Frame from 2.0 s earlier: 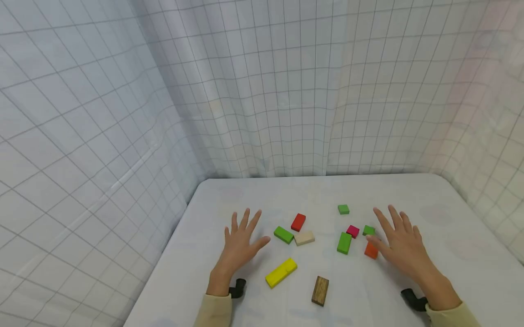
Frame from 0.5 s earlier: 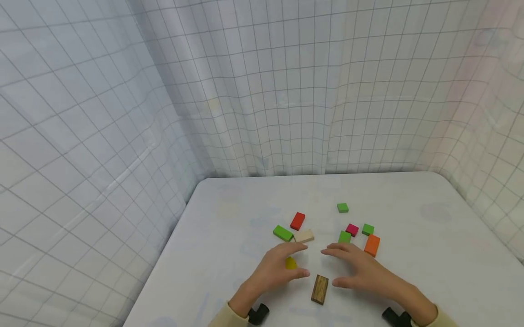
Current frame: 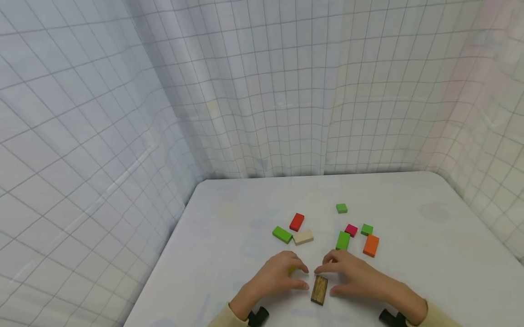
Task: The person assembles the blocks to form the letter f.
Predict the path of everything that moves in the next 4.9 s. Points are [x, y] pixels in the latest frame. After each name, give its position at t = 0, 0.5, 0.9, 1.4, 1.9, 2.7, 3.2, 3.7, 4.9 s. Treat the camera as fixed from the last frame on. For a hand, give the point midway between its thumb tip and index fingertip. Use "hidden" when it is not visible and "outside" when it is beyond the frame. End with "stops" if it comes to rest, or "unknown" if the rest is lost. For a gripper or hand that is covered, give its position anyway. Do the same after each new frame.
dark brown wooden block: [319, 290] [319, 291] [317, 284] [319, 278] [320, 274] stops
left hand: [300, 280] [302, 285] [304, 289] [304, 282] [304, 280] [309, 272] [309, 272] [306, 270] [276, 273]
right hand: [315, 282] [316, 286] [318, 286] [318, 279] [316, 268] [314, 273] stops

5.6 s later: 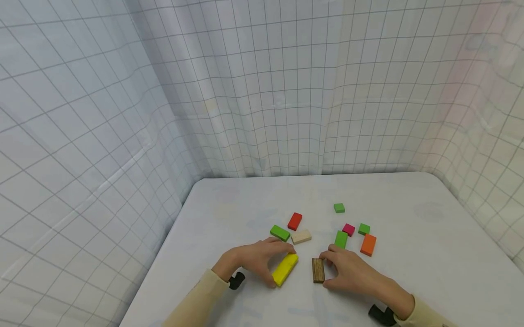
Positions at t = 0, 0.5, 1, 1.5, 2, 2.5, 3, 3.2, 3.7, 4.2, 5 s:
long yellow block: [285, 270] [295, 267] [303, 258] [307, 247] [311, 242] stops
pale beige wooden block: [301, 236] [301, 236] [301, 236] [306, 227] [306, 223] stops
left hand: [279, 268] [289, 265] [297, 256] [301, 247] [304, 242] [305, 241] [306, 241] [306, 242] [307, 242] [307, 242] [295, 220]

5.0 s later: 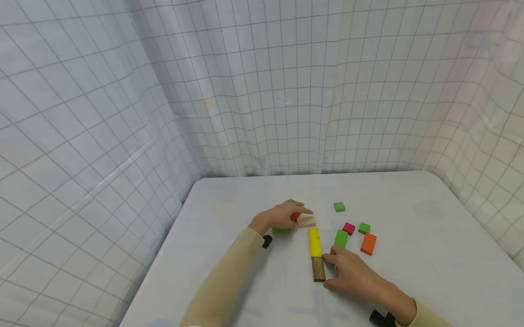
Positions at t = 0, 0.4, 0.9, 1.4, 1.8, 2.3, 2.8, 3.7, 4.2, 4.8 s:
left hand: [296, 219] [295, 218] [299, 224] [301, 219] [303, 219] [303, 218] [304, 219] [304, 219] [297, 214] [280, 227]
right hand: [314, 273] [313, 273] [313, 273] [313, 273] [313, 273] [308, 265] [307, 266] [307, 266] [310, 260] [308, 260]

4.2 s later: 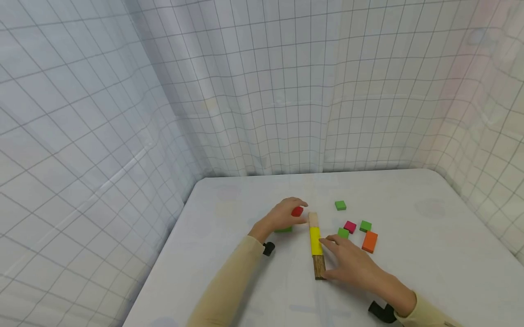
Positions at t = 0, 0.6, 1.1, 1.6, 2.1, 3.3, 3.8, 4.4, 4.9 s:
green rectangular block: [284, 230] [284, 230] [284, 227] [285, 226] [292, 227] [301, 217] stops
left hand: [298, 213] [282, 226] [276, 228] [277, 228] [284, 227] [292, 218] stops
right hand: [311, 258] [310, 258] [308, 262] [308, 262] [307, 262] [308, 262] [308, 263] [308, 262] [308, 243]

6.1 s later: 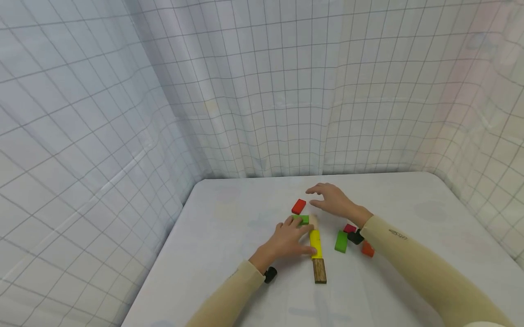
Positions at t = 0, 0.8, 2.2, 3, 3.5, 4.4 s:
red rectangular block: [299, 206] [298, 207] [320, 204] [329, 218] stops
right hand: [300, 198] [291, 205] [314, 205] [323, 219] stops

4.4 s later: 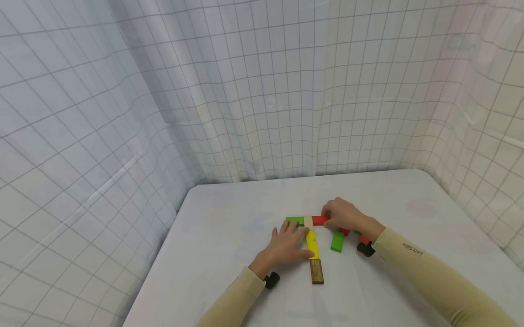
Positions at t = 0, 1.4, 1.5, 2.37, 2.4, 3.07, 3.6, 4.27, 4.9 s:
green rectangular block: [337, 242] [337, 242] [337, 242] [337, 242] [337, 242] [337, 240] [336, 241] [335, 235] [331, 224]
right hand: [315, 221] [321, 217] [321, 218] [325, 237] [325, 238] [326, 243] [325, 243] [325, 236] [321, 224]

